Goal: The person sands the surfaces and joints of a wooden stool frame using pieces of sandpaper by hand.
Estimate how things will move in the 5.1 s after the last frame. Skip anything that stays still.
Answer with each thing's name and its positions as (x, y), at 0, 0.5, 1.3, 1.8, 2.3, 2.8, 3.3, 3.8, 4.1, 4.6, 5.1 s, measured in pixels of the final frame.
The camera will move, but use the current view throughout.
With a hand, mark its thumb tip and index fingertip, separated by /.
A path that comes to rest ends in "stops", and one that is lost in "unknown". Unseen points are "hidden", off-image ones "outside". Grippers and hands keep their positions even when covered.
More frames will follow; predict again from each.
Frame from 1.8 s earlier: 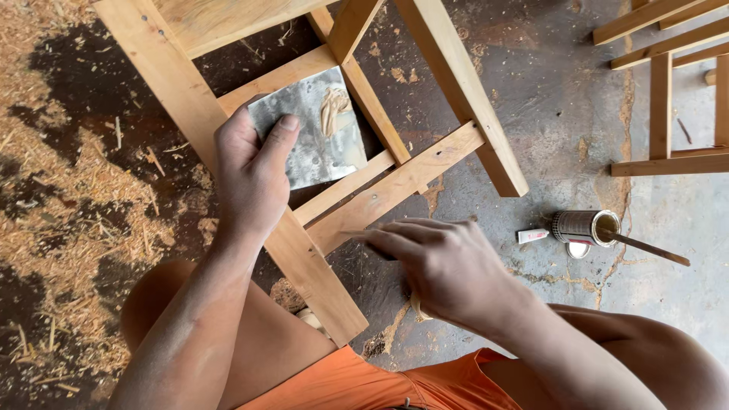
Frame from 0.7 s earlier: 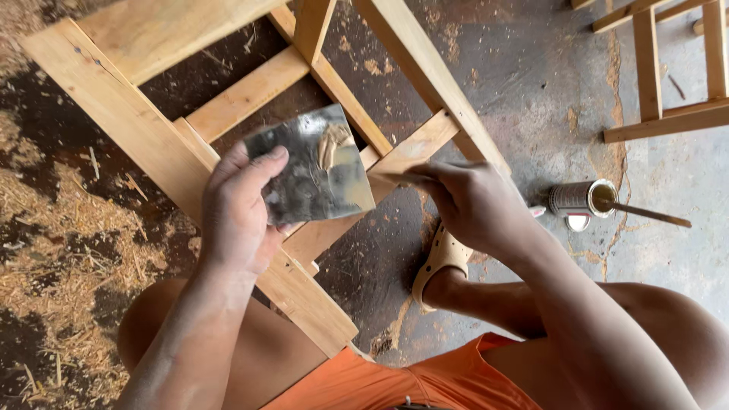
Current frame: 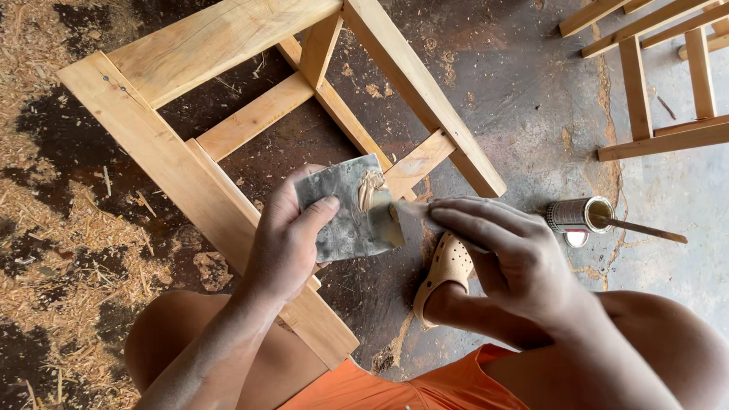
square metal plate with wood filler: (349, 210) (303, 176) (296, 169) (291, 168) (291, 165) (292, 168) (333, 184) (259, 238) (162, 214) (171, 209) (175, 203)
thin dark metal scraper: (424, 221) (483, 166) (443, 136) (476, 131) (449, 137) (454, 121) (441, 182) (312, 245) (288, 276) (295, 287) (343, 255)
left hand: (328, 199)/(334, 175) (293, 179)/(292, 154) (284, 167)/(273, 140) (280, 164)/(278, 145) (278, 165)/(272, 139) (277, 166)/(270, 140) (309, 184)/(307, 157) (234, 224)/(235, 194) (136, 216)/(129, 187) (142, 210)/(126, 182) (149, 206)/(135, 179)
right hand: (469, 227)/(446, 203) (479, 186)/(461, 177) (447, 148)/(442, 132) (473, 135)/(460, 128) (462, 142)/(447, 140) (470, 121)/(455, 113) (457, 205)/(450, 174) (366, 244)/(310, 247) (336, 265)/(281, 276) (332, 278)/(287, 283) (347, 253)/(337, 244)

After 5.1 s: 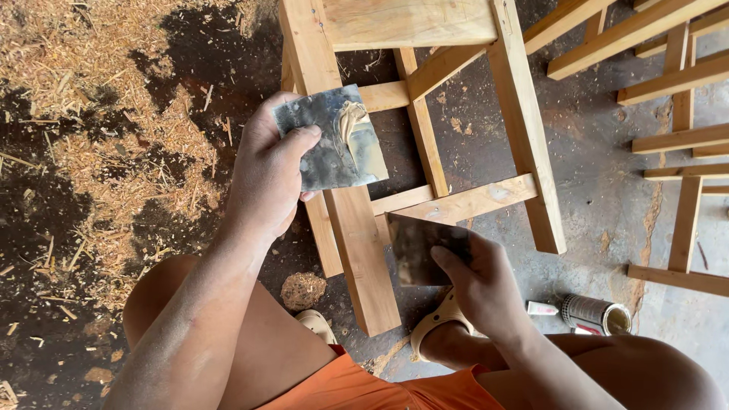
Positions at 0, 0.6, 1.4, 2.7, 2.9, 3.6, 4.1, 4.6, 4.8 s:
square metal plate with wood filler: (333, 139) (342, 133) (382, 189) (256, 118) (252, 114) (251, 117) (260, 112) (268, 111) (267, 113)
thin dark metal scraper: (428, 251) (446, 234) (449, 191) (324, 20) (328, 54) (353, 29) (332, 56) (343, 59) (376, 24)
left hand: (315, 131)/(313, 106) (326, 128)/(327, 105) (367, 170)/(379, 154) (228, 116)/(225, 98) (225, 114)/(218, 94) (228, 116)/(221, 99) (236, 111)/(234, 98) (242, 109)/(240, 98) (246, 112)/(242, 98)
right hand: (436, 251)/(425, 240) (462, 242)/(448, 234) (493, 197)/(453, 189) (362, 25)/(324, 16) (362, 50)/(323, 44) (356, 33)/(342, 35) (368, 54)/(327, 46) (373, 47)/(345, 48) (377, 13)/(372, 7)

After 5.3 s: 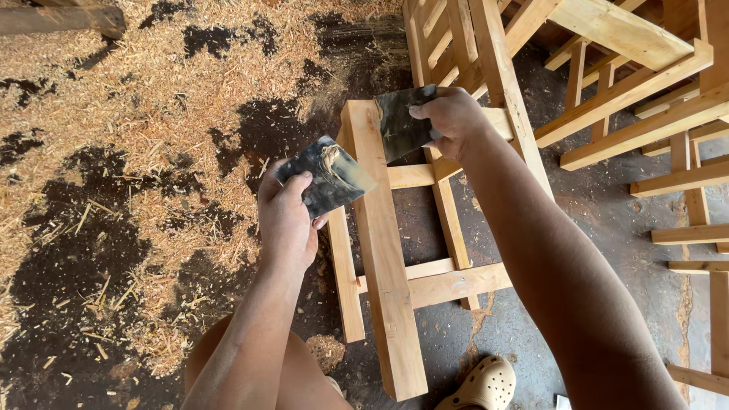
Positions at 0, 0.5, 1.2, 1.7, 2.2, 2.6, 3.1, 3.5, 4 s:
square metal plate with wood filler: (325, 178) (322, 172) (314, 173) (334, 177) (375, 183) (368, 194) (350, 196) (348, 196) (360, 185)
thin dark metal scraper: (404, 122) (391, 112) (388, 122) (420, 138) (462, 191) (460, 218) (382, 100) (376, 95) (449, 200)
left hand: (306, 174)/(304, 162) (304, 171)/(302, 163) (297, 173)/(293, 160) (317, 177)/(315, 165) (358, 181)/(358, 169) (356, 192)/(355, 175) (335, 203)/(325, 183) (336, 204)/(327, 183) (340, 187)/(336, 172)
right hand: (411, 109)/(407, 98) (407, 109)/(402, 106) (414, 128)/(385, 124) (428, 156)/(412, 146) (479, 203)/(462, 188) (479, 211)/(444, 217) (421, 112)/(388, 98) (404, 107)/(394, 102) (451, 203)/(436, 189)

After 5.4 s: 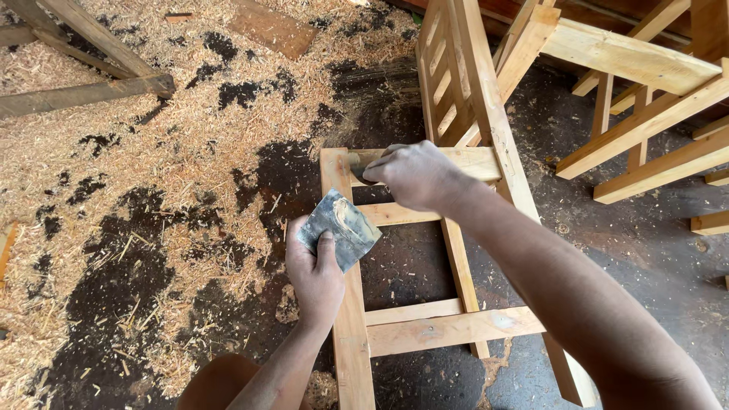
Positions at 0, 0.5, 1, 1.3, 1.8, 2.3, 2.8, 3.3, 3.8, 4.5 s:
thin dark metal scraper: (366, 167) (358, 157) (385, 157) (401, 154) (361, 166) (396, 157) (424, 159) (398, 155) (408, 145) (385, 172)
right hand: (394, 169)/(366, 169) (389, 152)/(362, 150) (416, 162)/(385, 157) (423, 160)/(393, 160) (401, 161)/(368, 168) (427, 160)/(394, 162) (457, 170)/(417, 161) (422, 168)/(399, 154) (434, 152)/(409, 143) (428, 175)/(388, 167)

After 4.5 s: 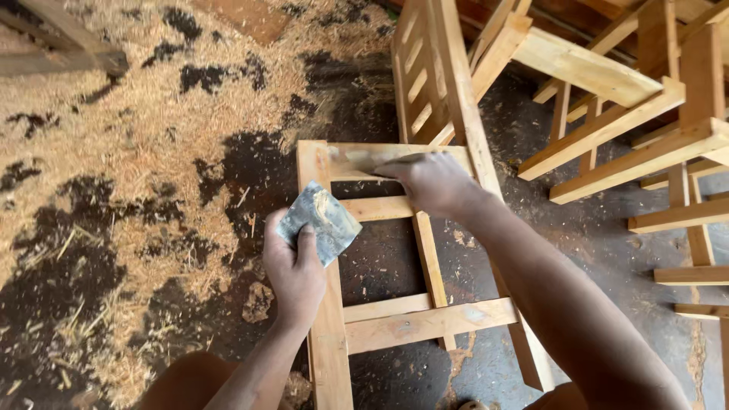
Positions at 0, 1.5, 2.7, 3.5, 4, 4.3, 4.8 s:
square metal plate with wood filler: (318, 223) (401, 240) (424, 172) (420, 160) (424, 162) (453, 185) (465, 193)
thin dark metal scraper: (370, 164) (476, 290) (533, 178) (479, 151) (492, 171) (515, 180) (527, 183)
left hand: (307, 226)/(300, 210) (388, 237)/(385, 224) (418, 165)/(420, 153) (412, 155)/(411, 143) (416, 159)/(413, 146) (440, 178)/(442, 172) (452, 181)/(455, 171)
right hand: (413, 169)/(373, 159) (481, 288)/(467, 265) (539, 186)/(515, 178) (500, 157)/(473, 147) (512, 175)/(482, 165) (515, 192)/(510, 168) (546, 198)/(523, 183)

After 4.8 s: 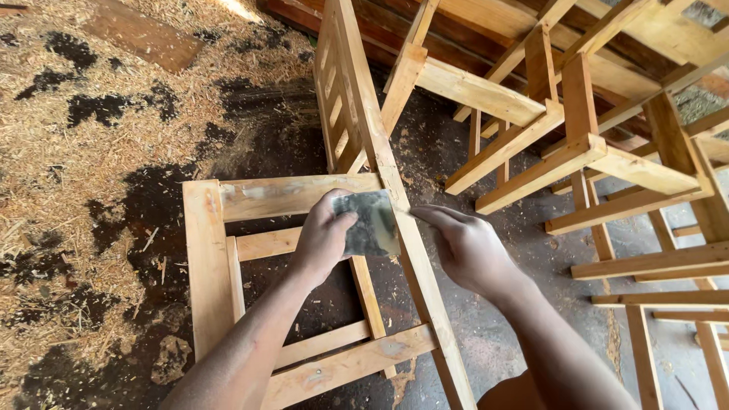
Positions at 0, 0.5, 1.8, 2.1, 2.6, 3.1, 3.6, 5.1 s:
square metal plate with wood filler: (367, 223) (332, 203) (333, 192) (333, 189) (354, 203) (366, 217) (371, 237) (333, 200)
thin dark metal scraper: (419, 213) (391, 177) (393, 163) (390, 174) (422, 199) (430, 202) (393, 248) (399, 226)
left hand: (352, 212)/(355, 201) (324, 196)/(320, 181) (313, 191)/(313, 180) (315, 189)/(314, 179) (335, 200)/(335, 189) (349, 208)/(352, 195) (359, 218)/(367, 213) (323, 197)/(322, 183)
right hand: (439, 228)/(415, 214) (410, 179)/(393, 172) (418, 169)/(394, 159) (416, 176)/(378, 181) (427, 211)/(420, 183) (439, 215)/(413, 204) (426, 254)/(393, 256) (417, 227)/(390, 227)

